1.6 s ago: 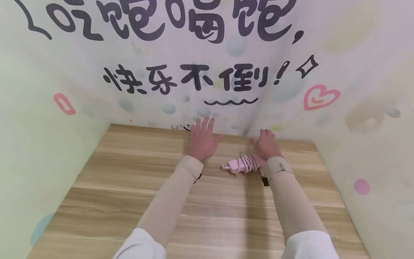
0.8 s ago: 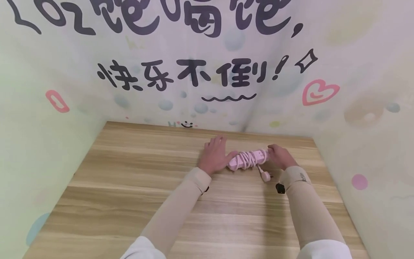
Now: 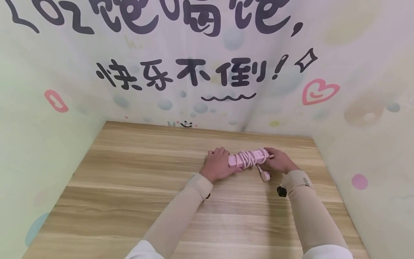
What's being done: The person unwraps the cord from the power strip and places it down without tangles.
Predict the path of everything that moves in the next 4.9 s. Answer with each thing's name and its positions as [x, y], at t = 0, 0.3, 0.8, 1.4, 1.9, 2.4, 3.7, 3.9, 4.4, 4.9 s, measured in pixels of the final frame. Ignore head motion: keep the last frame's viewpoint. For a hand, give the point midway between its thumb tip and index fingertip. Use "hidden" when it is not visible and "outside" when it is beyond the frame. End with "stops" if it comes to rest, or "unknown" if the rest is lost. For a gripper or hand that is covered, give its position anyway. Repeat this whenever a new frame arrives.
pink power strip with cord: [248, 158] [247, 158] [241, 158] [230, 149] [224, 141] [216, 141] [206, 134] [205, 134] [205, 139] [206, 143]
left hand: [234, 163] [233, 165] [227, 162] [217, 152] [211, 143] [201, 141] [192, 135] [191, 134] [190, 141] [192, 144]
right hand: [261, 154] [260, 155] [254, 155] [246, 151] [243, 140] [237, 143] [235, 149] [234, 152] [236, 149] [238, 142]

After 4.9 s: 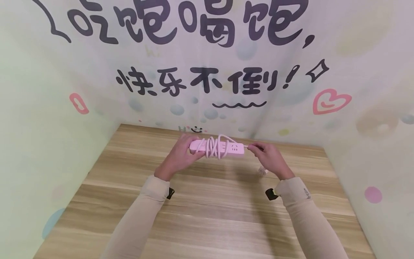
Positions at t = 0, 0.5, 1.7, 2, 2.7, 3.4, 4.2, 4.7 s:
pink power strip with cord: [217, 147] [216, 150] [211, 147] [210, 145] [206, 141] [204, 142] [205, 146] [205, 147]
left hand: [202, 148] [202, 149] [198, 147] [196, 145] [191, 142] [191, 144] [191, 146] [192, 147]
right hand: [247, 147] [251, 139] [253, 142] [253, 153] [261, 172] [261, 174] [265, 147] [272, 132]

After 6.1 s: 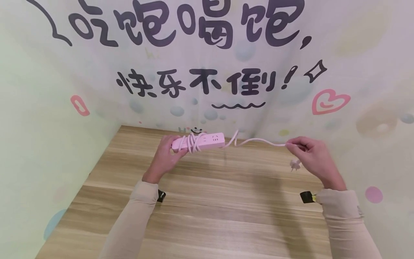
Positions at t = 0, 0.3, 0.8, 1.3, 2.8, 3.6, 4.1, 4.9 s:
pink power strip with cord: [199, 142] [200, 142] [202, 146] [203, 149] [205, 151] [206, 151] [206, 152] [202, 147]
left hand: [185, 145] [185, 145] [188, 148] [188, 151] [191, 151] [192, 152] [192, 152] [188, 149]
right hand: [285, 146] [278, 156] [275, 170] [268, 181] [234, 153] [237, 148] [239, 144] [245, 153]

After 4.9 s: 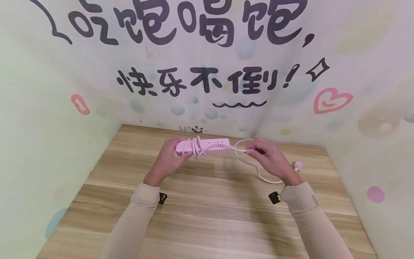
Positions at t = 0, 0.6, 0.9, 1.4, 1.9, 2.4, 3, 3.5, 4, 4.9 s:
right hand: [246, 153] [244, 166] [242, 167] [240, 162] [241, 156] [245, 147] [254, 136] [261, 131] [269, 133] [286, 154]

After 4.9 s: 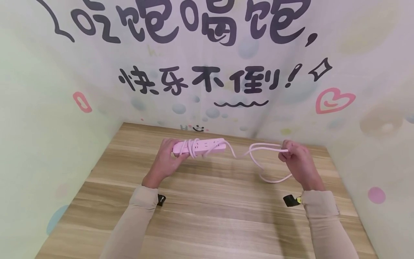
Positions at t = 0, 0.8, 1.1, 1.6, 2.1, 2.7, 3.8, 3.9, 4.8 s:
pink power strip with cord: [199, 146] [195, 144] [195, 144] [198, 146] [203, 153] [206, 166] stops
left hand: [186, 149] [182, 146] [181, 146] [185, 149] [189, 155] [193, 166] stops
right hand: [288, 153] [285, 165] [285, 166] [272, 160] [266, 165] [264, 166] [224, 158] [224, 159] [227, 149]

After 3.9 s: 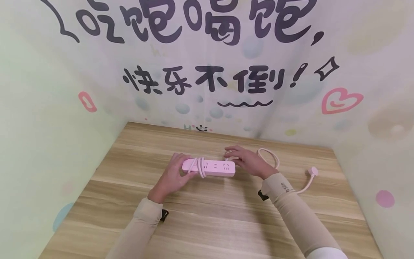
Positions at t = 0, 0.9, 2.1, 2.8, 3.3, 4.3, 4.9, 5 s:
pink power strip with cord: [209, 168] [210, 167] [202, 154] [198, 152] [198, 151] [203, 156] [204, 162] [204, 163]
left hand: [195, 166] [196, 166] [188, 155] [183, 154] [182, 153] [188, 157] [190, 162] [190, 162]
right hand: [227, 159] [231, 149] [237, 148] [234, 169] [232, 173] [232, 156] [236, 147] [237, 146]

